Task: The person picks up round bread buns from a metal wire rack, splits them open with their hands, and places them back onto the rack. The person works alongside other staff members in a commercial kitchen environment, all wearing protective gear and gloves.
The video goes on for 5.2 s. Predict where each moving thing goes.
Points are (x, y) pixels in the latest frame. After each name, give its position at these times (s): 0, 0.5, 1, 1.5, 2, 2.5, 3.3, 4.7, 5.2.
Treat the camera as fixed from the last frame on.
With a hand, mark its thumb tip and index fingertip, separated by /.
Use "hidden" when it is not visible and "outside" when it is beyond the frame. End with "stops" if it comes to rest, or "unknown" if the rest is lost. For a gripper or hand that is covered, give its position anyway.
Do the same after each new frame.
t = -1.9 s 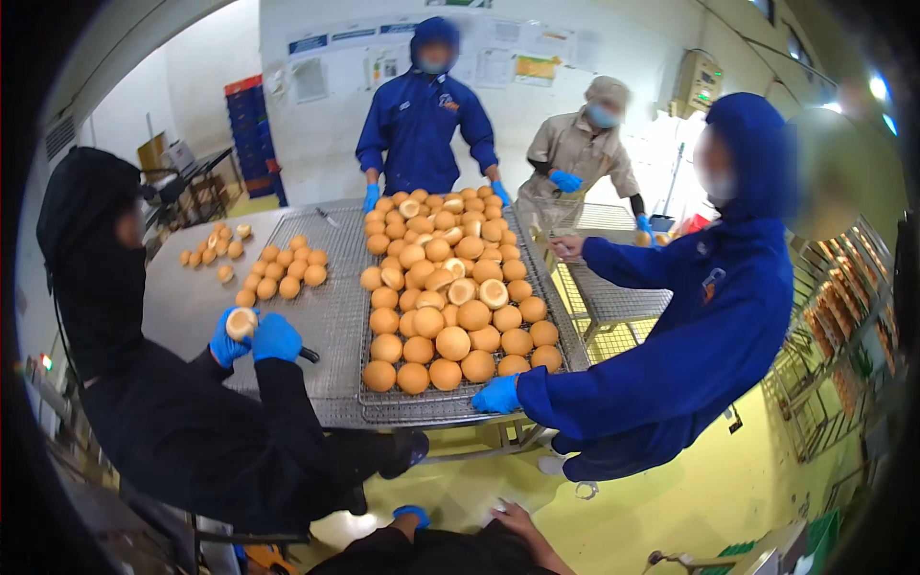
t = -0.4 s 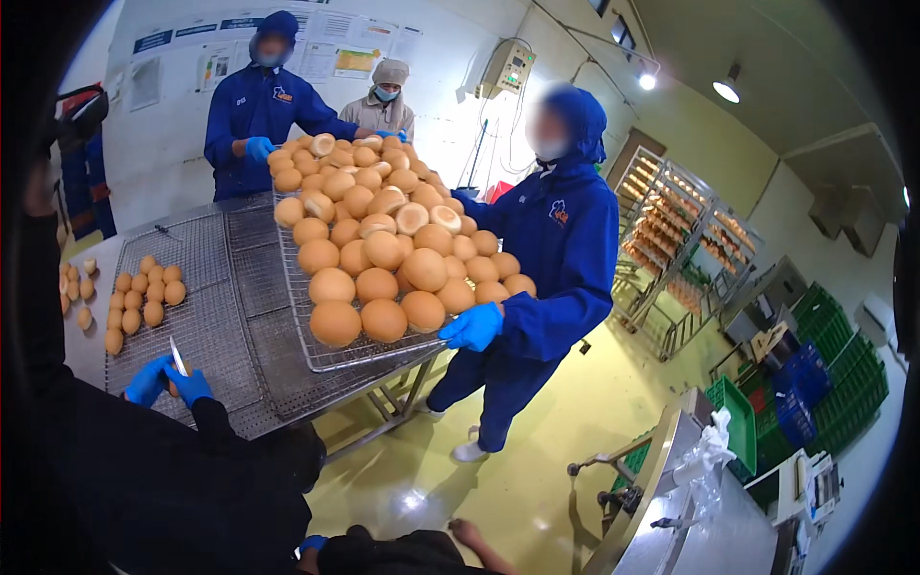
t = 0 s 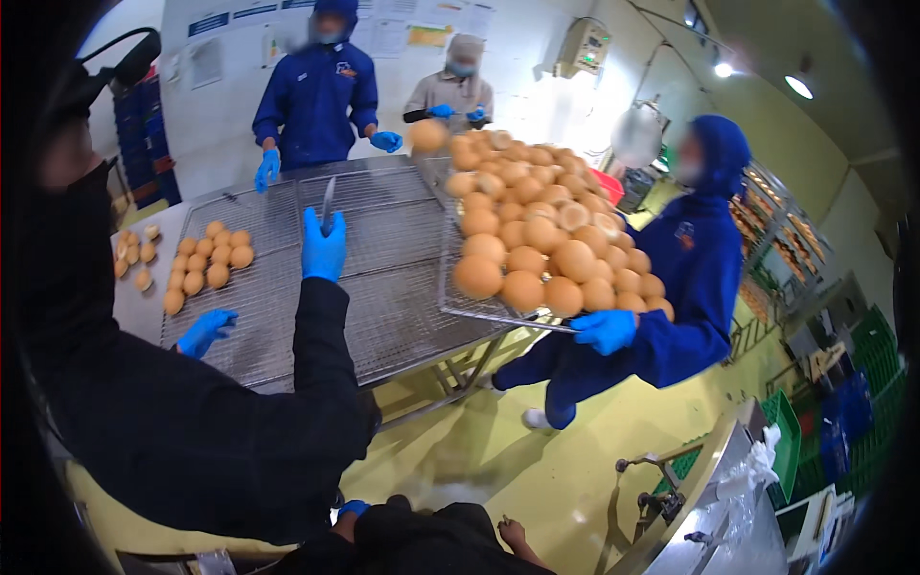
small metal blade: (505, 517) (529, 464) (549, 413) (541, 411) hidden hidden hidden hidden hidden
left hand: (370, 507)/(364, 507) (392, 498)/(383, 500) (456, 451)/(450, 455) (454, 449)/(450, 454) (405, 303)/(401, 302) (248, 227)/(225, 231) (241, 249)/(216, 248) (408, 297)/(422, 287) (420, 300)/(422, 293)
right hand: (495, 520)/(498, 524) (517, 499)/(521, 502) (548, 419)/(550, 423) (540, 419)/(544, 419) (535, 318)/(533, 324) (464, 302)/(464, 298) (462, 305)/(462, 301) (457, 302)/(455, 304) (464, 295)/(467, 303)

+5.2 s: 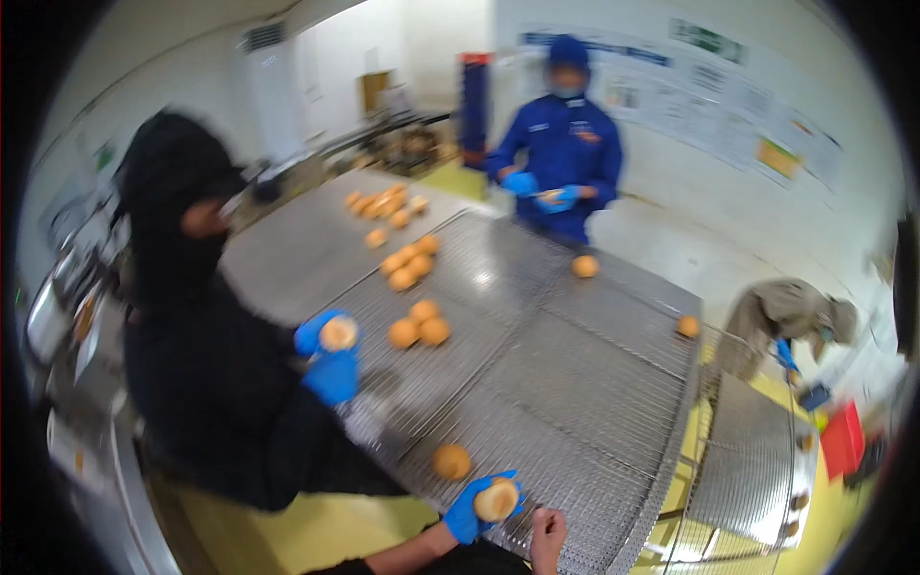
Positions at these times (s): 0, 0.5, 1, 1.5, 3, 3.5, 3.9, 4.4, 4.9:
round golden bun: (496, 500) (484, 524) (405, 561) (443, 573) outside outside outside outside (605, 570)
small metal blade: hidden hidden (460, 562) outside hidden hidden hidden outside outside
left hand: (493, 480)/(514, 475) (480, 522)/(500, 495) (404, 567)/(429, 541) (436, 553)/(473, 563) outside outside outside outside/(672, 565) (611, 547)/(652, 543)
right hand: (539, 513)/(537, 519) (505, 526)/(512, 533) (447, 563)/outside outside unknown

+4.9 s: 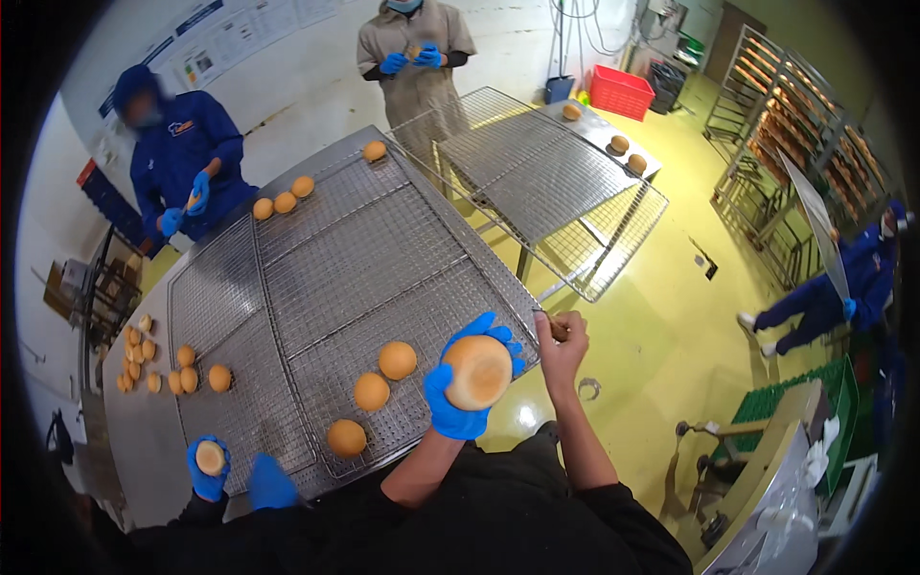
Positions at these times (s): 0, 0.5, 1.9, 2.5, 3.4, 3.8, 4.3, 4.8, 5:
round golden bun: (476, 372) (441, 377) (459, 388) (404, 418) (383, 423) (374, 426) stops
round golden bun: (397, 359) (397, 359) (397, 359) (397, 359) (397, 359) (398, 357) (423, 352) (418, 350) (431, 348)
small metal blade: (543, 315) (553, 380) (572, 361) (553, 366) (571, 354) (577, 335) (583, 336) (578, 339) (578, 343)
left hand: (438, 363)/(481, 317) (401, 350)/(466, 320) (483, 397)/(471, 362) (427, 423)/(409, 396) (414, 401)/(361, 379) (415, 346)/(368, 345) (441, 344)/(404, 342) (438, 345)/(399, 346) (449, 341)/(415, 346)
right hand: (537, 322)/(551, 329) (537, 379)/(562, 378) (571, 362)/(578, 373) (548, 367)/(560, 373) (566, 358)/(576, 363) (572, 334)/(583, 344) (578, 335)/(589, 344) (573, 339)/(585, 347) (574, 343)/(586, 351)

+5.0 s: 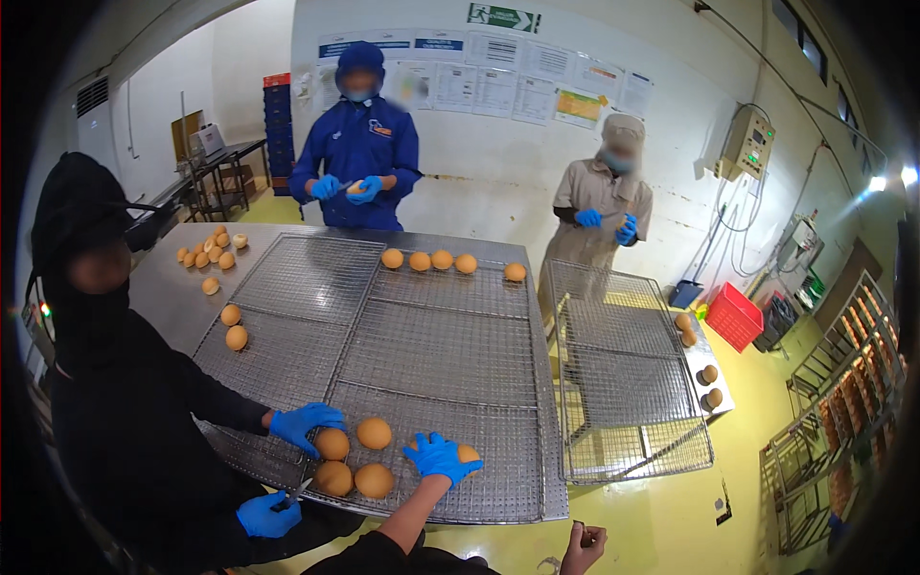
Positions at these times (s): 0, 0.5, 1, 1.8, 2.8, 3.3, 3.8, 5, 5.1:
round golden bun: (464, 459) (466, 482) (473, 479) stops
small metal blade: (581, 526) (572, 529) (537, 538) (562, 568) (552, 562) (538, 554) (525, 547) hidden hidden
left hand: (481, 463)/(450, 447) (474, 485)/(445, 469) (503, 496)/(502, 474) (562, 565)/(561, 563) (550, 558)/(544, 553) (536, 551)/(528, 546) (524, 545)/(513, 540) (553, 430)/(545, 420) (552, 437)/(547, 423)
right hand: (578, 524)/(582, 535) (568, 531)/(575, 537) (536, 544)/(544, 548) (556, 569)/(559, 572) (553, 562)/(553, 568) (539, 556)/(542, 561) (522, 549)/(525, 552) (611, 468)/(599, 475) (606, 479)/(592, 483)

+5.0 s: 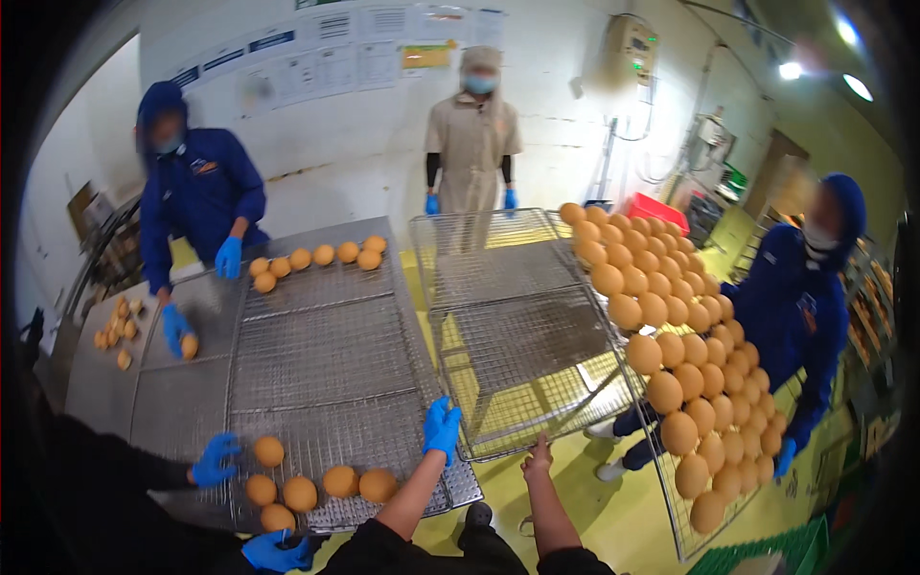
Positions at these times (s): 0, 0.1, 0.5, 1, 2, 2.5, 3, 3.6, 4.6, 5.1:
round golden bun: (299, 493) (299, 493) (299, 493) (297, 485) (234, 477) (228, 483) (235, 495) (233, 473) (179, 433) (179, 433)
round golden bun: (378, 486) (378, 486) (378, 486) (385, 485) (327, 474) (328, 485) (345, 496) (350, 475) (306, 443) (306, 443)
round golden bun: (341, 482) (341, 482) (341, 482) (349, 480) (289, 459) (289, 466) (302, 477) (307, 458) (265, 432) (265, 432)
metal wire rack: (328, 367) (328, 367) (328, 367) (313, 356) (256, 334) (252, 343) (259, 356) (277, 359) (230, 361) (230, 361)
small metal blade: hidden hidden hidden hidden hidden hidden hidden hidden (363, 465) (366, 538)
left hand: (459, 412)/(450, 402) (457, 421)/(448, 407) (305, 516)/(300, 511) (292, 513)/(295, 507) (253, 558)/(250, 538) (256, 567)/(249, 546) (266, 570)/(271, 558) (280, 526)/(276, 513) (327, 533)/(339, 532) (374, 561)/(374, 558)
right hand: (546, 433)/(539, 441) (543, 446)/(532, 452) (448, 472)/(459, 464) (440, 419)/(456, 427) (407, 419)/(423, 436) (415, 428)/(430, 443) (430, 437)/(446, 452) (449, 422)/(461, 437) (351, 470)/(361, 472) (352, 541)/(362, 538)

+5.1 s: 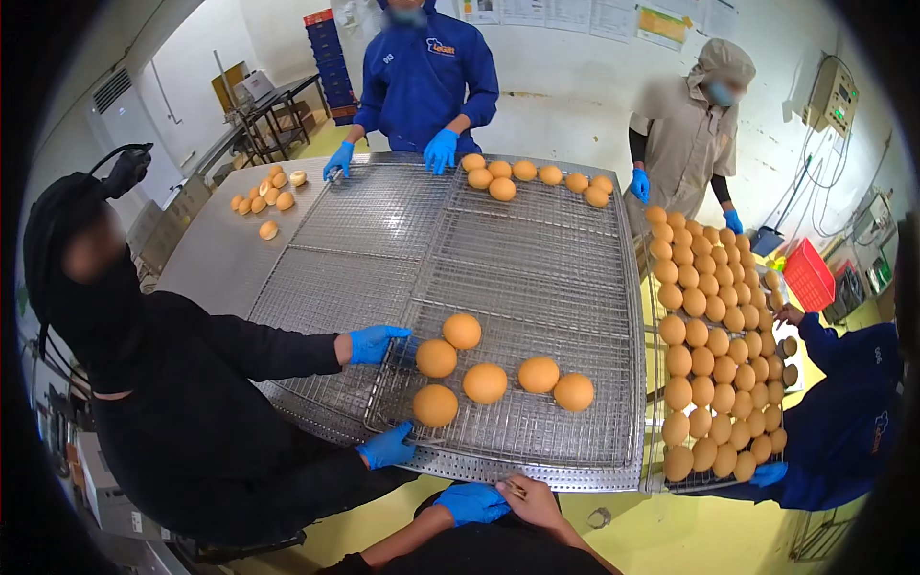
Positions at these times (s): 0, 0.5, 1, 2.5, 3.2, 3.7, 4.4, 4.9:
metal wire rack: (525, 287) (525, 287) (525, 287) (503, 289) (511, 289) (517, 288) (516, 288) (525, 285)
small metal blade: (512, 487) (539, 484) hidden hidden hidden hidden hidden hidden
left hand: (505, 511)/(499, 505) (525, 500)/(526, 494) (485, 476)/(501, 477) (443, 452)/(439, 443) (381, 367)/(370, 375) (391, 406)/(377, 418) (390, 378)/(383, 388) (394, 372)/(378, 385)
right hand: (498, 488)/(506, 485) (527, 484)/(533, 486) (641, 419)/(639, 431) (615, 375)/(623, 383) (627, 384)/(634, 393) (625, 393)/(628, 408) (618, 395)/(626, 408) (618, 410)/(623, 426)

